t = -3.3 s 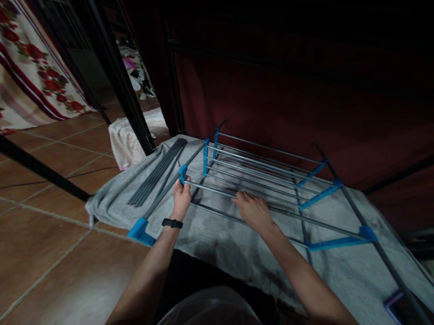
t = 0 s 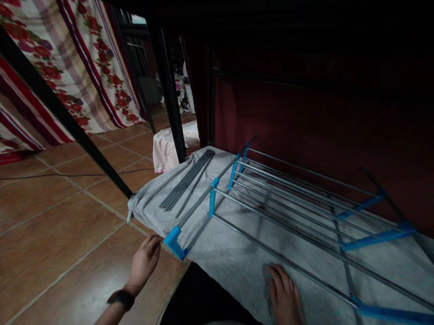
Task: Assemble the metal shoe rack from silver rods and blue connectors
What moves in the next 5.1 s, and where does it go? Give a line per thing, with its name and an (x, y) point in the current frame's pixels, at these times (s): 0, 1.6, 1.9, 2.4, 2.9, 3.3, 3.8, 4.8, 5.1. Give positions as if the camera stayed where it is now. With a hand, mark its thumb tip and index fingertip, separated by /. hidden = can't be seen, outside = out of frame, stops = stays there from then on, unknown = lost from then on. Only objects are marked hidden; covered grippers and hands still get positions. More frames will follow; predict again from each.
silver metal rod: hidden hidden hidden (262, 288) (268, 273) (264, 255) (282, 250) (292, 244) (293, 244)
right hand: (269, 284)/(268, 270) (275, 281)/(267, 264) (277, 280)/(267, 265) (284, 294)/(281, 278) (333, 286)/(322, 283) (336, 278)/(318, 278) (275, 254)/(265, 240) (273, 240)/(264, 230) (253, 229)/(249, 217)

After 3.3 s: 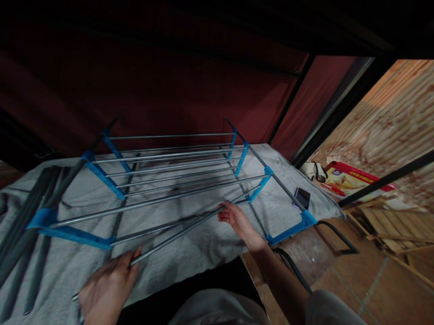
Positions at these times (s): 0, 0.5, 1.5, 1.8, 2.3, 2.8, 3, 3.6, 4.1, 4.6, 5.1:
silver metal rod: (182, 234) (191, 217) (195, 206) (194, 206) (195, 207) (197, 209) (196, 208) (197, 209) (197, 209) stops
left hand: (133, 260)/(134, 255) (140, 230)/(139, 237) (47, 232)/(89, 233) (45, 233)/(85, 236) (58, 231)/(81, 237) (58, 232)/(88, 234) (58, 231)/(87, 235) (66, 229)/(88, 235) (64, 228)/(86, 234) (70, 229)/(86, 233) (57, 230)/(83, 234)
right hand: (226, 204)/(221, 212) (184, 226)/(172, 223) (183, 215)/(174, 213) (157, 224)/(151, 216) (153, 220)/(150, 223) (152, 224)/(152, 225) (157, 224)/(152, 225) (155, 223)/(151, 224) (154, 222)/(151, 223) (151, 224)/(149, 224) (146, 236)/(135, 219)

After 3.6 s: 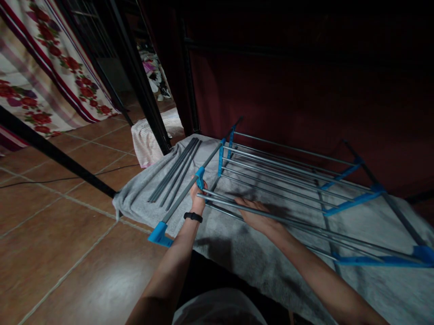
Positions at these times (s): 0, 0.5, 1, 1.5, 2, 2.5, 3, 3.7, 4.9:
left hand: (198, 178)/(204, 188) (199, 177)/(204, 187) (200, 179)/(204, 186) (196, 176)/(203, 186) (191, 173)/(204, 182) (192, 169)/(206, 178) (193, 168)/(203, 179) (192, 168)/(203, 180) (190, 170)/(203, 178)
right hand: (240, 208)/(234, 206) (240, 207)/(235, 205) (238, 207)/(234, 205) (233, 214)/(231, 196) (249, 191)/(242, 189) (247, 195)/(241, 193) (247, 195)/(241, 192) (247, 195)/(240, 192) (250, 217)/(244, 211)

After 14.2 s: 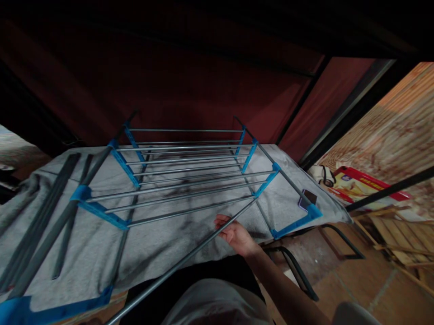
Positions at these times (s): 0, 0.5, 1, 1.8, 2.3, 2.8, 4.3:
silver metal rod: (193, 251) (195, 240) (190, 238) (203, 212) (206, 207) (207, 205) (208, 204)
right hand: (224, 229)/(219, 219) (233, 210)/(231, 208) (233, 208)/(232, 206) (191, 221)/(181, 217) (193, 212)/(185, 211) (189, 212)/(186, 210) (192, 209)/(189, 209)

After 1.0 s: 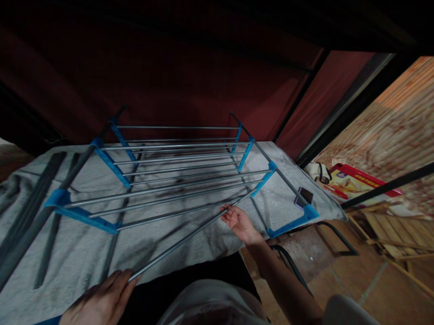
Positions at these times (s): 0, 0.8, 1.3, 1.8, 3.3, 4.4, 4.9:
silver metal rod: (183, 241) (197, 213) (200, 208) (201, 205) (203, 205) (202, 210) (205, 208)
left hand: (129, 286)/(134, 279) (128, 241)/(133, 225) (93, 243)/(95, 240) unknown
right hand: (228, 208)/(227, 207) (184, 223)/(174, 219) (187, 213)/(179, 212) (182, 213)/(180, 211) (186, 210)/(183, 209) (185, 214)/(186, 212) (185, 210)/(183, 208)

